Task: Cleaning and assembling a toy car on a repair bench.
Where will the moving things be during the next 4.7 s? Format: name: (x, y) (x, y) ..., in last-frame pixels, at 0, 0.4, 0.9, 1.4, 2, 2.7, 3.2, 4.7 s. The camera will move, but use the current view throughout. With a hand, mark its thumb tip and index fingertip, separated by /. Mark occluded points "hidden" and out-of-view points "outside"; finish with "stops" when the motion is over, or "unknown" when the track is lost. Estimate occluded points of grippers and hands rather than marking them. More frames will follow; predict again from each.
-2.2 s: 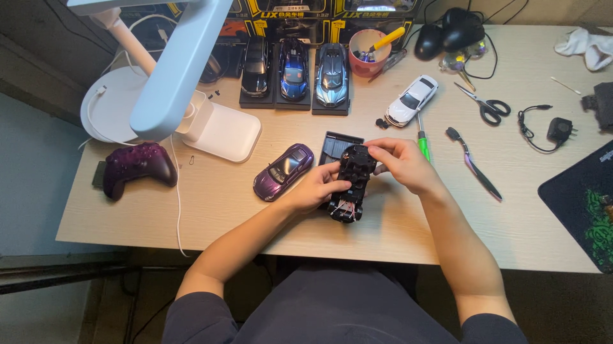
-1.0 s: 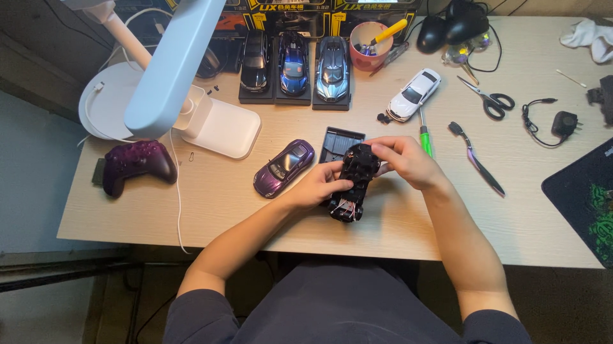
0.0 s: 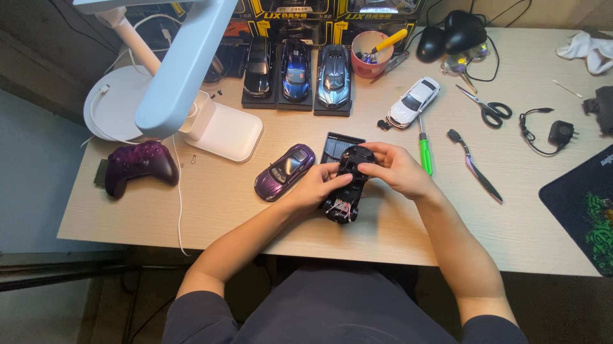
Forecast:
black toy car chassis: (349, 184) (346, 180) (346, 179) (344, 176) (345, 170) (340, 161) (342, 161) (346, 153)
left hand: (357, 178)/(353, 182) (357, 168)/(355, 180) (343, 164)/(344, 176) (341, 160)/(348, 167) (345, 170)/(349, 162) (343, 163)/(341, 149) (345, 164)/(340, 151) (338, 160)/(340, 159)
right hand: (359, 167)/(356, 146) (355, 161)/(350, 150) (354, 162)/(350, 156) (355, 154)/(347, 152) (349, 172)/(346, 150) (345, 173)/(341, 171) (343, 176)/(340, 175) (353, 163)/(363, 178)

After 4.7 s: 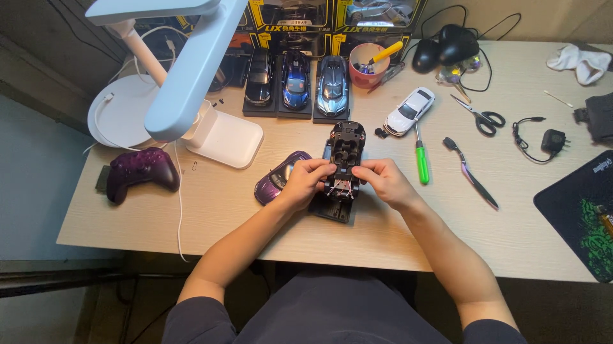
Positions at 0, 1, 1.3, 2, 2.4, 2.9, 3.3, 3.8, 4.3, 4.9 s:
black toy car chassis: (345, 160) (346, 158) (347, 156) (346, 175) (346, 177) (364, 162) (375, 168) (392, 168) (397, 186) (392, 188)
purple toy car body shell: (280, 177) (280, 177) (280, 177) (280, 177) (280, 177) (280, 177) (280, 177) (280, 177) (292, 180) (283, 169)
left hand: (337, 167)/(339, 165) (339, 163)/(342, 164) (337, 160)/(342, 159) (334, 167)/(339, 169) (327, 160)/(337, 165) (298, 142)/(333, 140) (316, 157)/(343, 151) (326, 162)/(341, 150) (302, 205)/(283, 160) (295, 178)/(285, 153)
right hand: (352, 169)/(362, 184) (353, 167)/(353, 178) (355, 164)/(354, 176) (378, 153)/(364, 132) (364, 190)/(359, 146) (372, 186)/(383, 143) (382, 191)/(405, 153) (390, 191)/(412, 165) (395, 203)/(420, 184) (390, 206)/(418, 180)

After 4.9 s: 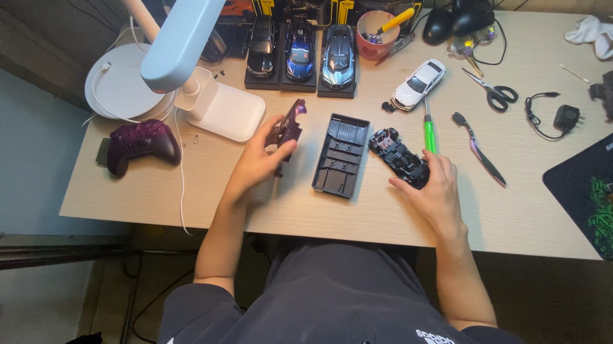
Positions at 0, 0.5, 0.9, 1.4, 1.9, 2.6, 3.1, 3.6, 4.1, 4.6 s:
black toy car chassis: (398, 159) (385, 132) stops
purple toy car body shell: (286, 136) (293, 108) (295, 114) (300, 122) (303, 122) (297, 118) (291, 115) stops
pink and black toothbrush: (477, 149) (474, 146) (389, 118) (357, 133) (359, 133) (350, 151) (351, 147) (350, 153) (351, 157) (341, 161)
left hand: (298, 149)/(288, 123) (275, 98)/(305, 97) (282, 104)/(302, 102) (290, 116)/(301, 97) (290, 115)/(302, 97) (280, 115)/(292, 96) (277, 115)/(285, 93) stops
right hand: (395, 180)/(424, 153) (480, 157)/(482, 153) (402, 129)/(401, 120) (367, 138)/(363, 138) (368, 142)/(364, 140) (359, 156)/(357, 154) (357, 154)/(355, 151) (359, 159)/(358, 157) (360, 162)/(358, 160) (353, 166)/(350, 162)

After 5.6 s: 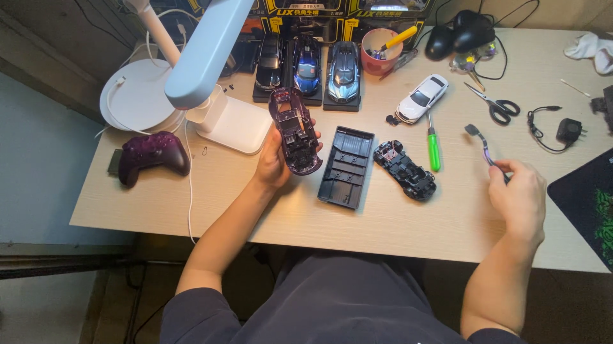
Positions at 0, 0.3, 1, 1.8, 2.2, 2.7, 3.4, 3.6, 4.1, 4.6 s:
black toy car chassis: (405, 171) (405, 171) (405, 171) hidden hidden hidden (396, 127) (415, 125) (409, 158) (394, 157)
purple toy car body shell: (295, 131) (321, 136) (411, 167) (412, 174) (413, 174) (425, 144) (413, 106) (419, 101) (414, 130) (398, 131)
left hand: (278, 132)/(295, 111) (323, 153)/(320, 111) (389, 173)/(434, 142) (392, 175)/(426, 164) (391, 178)/(416, 165) (404, 156)/(428, 140) (404, 137)/(432, 80) (386, 155)/(423, 42) (367, 134)/(386, 113) (356, 135)/(373, 113)
right hand: (493, 168)/(494, 164) (488, 179)/(492, 173) (496, 171)/(508, 164) (490, 173)/(501, 166) (492, 172)/(503, 165) (437, 174)/(474, 141) (429, 118)/(438, 96) (452, 108)/(463, 93) (445, 147)/(453, 119) (432, 149)/(434, 117)

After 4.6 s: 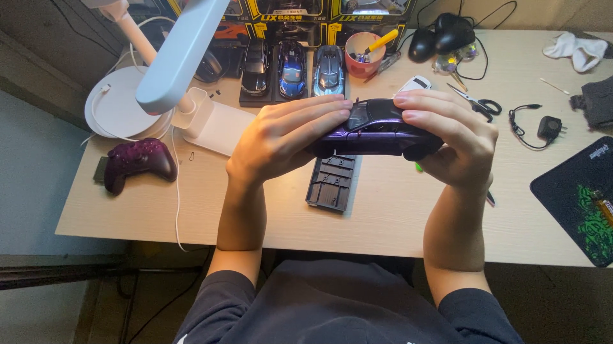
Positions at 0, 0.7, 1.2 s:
black toy car chassis: (370, 155) (366, 153) (364, 142)
left hand: (332, 134)/(346, 113) (330, 130)/(345, 113) (330, 128)/(328, 95)
right hand: (405, 146)/(406, 114) (391, 138)/(403, 114) (391, 129)/(409, 104)

